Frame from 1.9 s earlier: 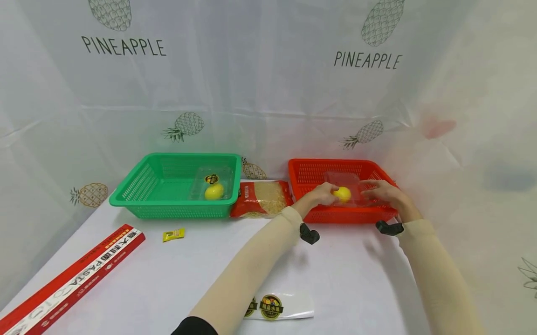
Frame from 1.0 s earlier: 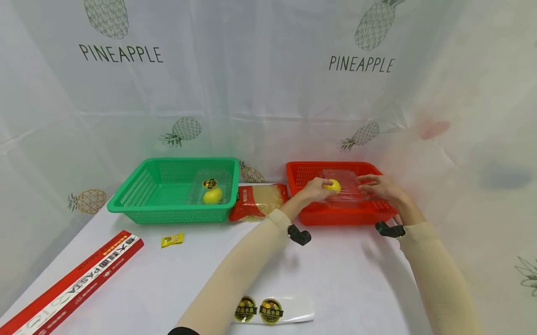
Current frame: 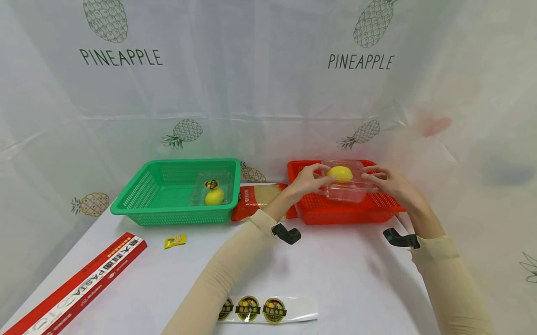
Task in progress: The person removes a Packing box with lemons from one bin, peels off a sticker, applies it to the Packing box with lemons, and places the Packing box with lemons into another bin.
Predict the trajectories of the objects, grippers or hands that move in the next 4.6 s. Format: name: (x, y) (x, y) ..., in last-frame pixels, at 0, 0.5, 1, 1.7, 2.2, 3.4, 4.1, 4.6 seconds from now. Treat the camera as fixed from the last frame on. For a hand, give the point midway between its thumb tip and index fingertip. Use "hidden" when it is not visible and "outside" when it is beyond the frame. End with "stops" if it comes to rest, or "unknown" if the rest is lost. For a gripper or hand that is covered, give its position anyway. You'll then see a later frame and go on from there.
clear plastic box with a lemon: (345, 181) (340, 185) (336, 194) (323, 200) (314, 218) (266, 239) (261, 246) (262, 244)
left hand: (337, 174) (331, 176) (323, 189) (302, 199) (287, 213) (236, 218) (232, 226) (236, 226)
right hand: (366, 174) (365, 181) (363, 189) (349, 184) (331, 191) (295, 222) (289, 236) (292, 234)

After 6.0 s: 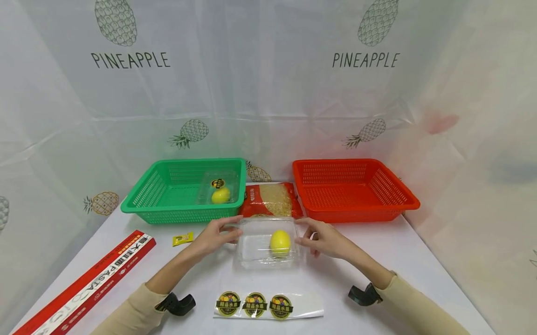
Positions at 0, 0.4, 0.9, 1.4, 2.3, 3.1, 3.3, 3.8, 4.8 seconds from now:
round black and gold sticker: (281, 306) (281, 306) (281, 306) (281, 306) (281, 310) (283, 311) (283, 311) (286, 297) (273, 235)
left hand: (242, 228) (244, 232) (262, 294) (258, 314) (258, 317) (259, 315) (258, 315) (258, 315) (265, 232)
right hand: (297, 237) (290, 263) (277, 299) (279, 309) (280, 308) (282, 304) (283, 304) (290, 291) (274, 229)

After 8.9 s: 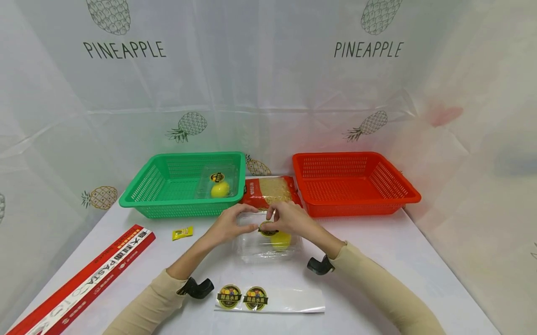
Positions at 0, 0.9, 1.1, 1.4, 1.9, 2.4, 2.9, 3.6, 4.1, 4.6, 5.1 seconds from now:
left hand: (258, 222) (261, 221) (264, 219) (265, 220) (264, 224) (265, 223) (265, 220) (264, 217) (251, 217) (244, 220) (242, 222)
right hand: (266, 228) (275, 226) (274, 225) (276, 227) (276, 230) (277, 229) (276, 225) (276, 224) (281, 225) (292, 227) (292, 233)

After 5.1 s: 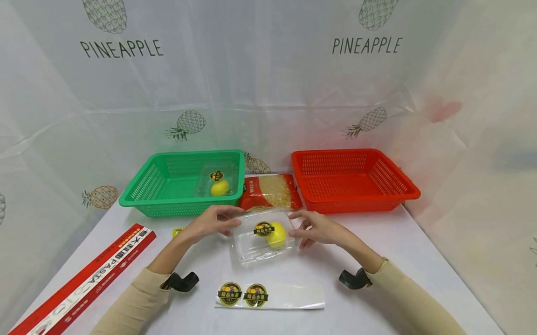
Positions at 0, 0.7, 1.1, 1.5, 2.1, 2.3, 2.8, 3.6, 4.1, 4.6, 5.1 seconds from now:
clear plastic box with a lemon: (263, 236) (262, 235) (259, 220) (252, 204) (235, 188) (227, 183) (207, 177) (179, 173) (173, 176) (171, 177) (170, 180)
round black and gold sticker: (263, 229) (264, 225) (261, 211) (252, 196) (235, 177) (227, 172) (205, 164) (178, 158) (173, 164) (170, 169) (169, 172)
left hand: (242, 220) (240, 219) (234, 206) (222, 190) (206, 181) (198, 177) (177, 172) (150, 168) (147, 177) (145, 179) (143, 182)
right hand: (291, 231) (292, 226) (290, 207) (279, 189) (259, 164) (254, 156) (237, 155) (198, 170) (190, 176) (185, 179) (179, 183)

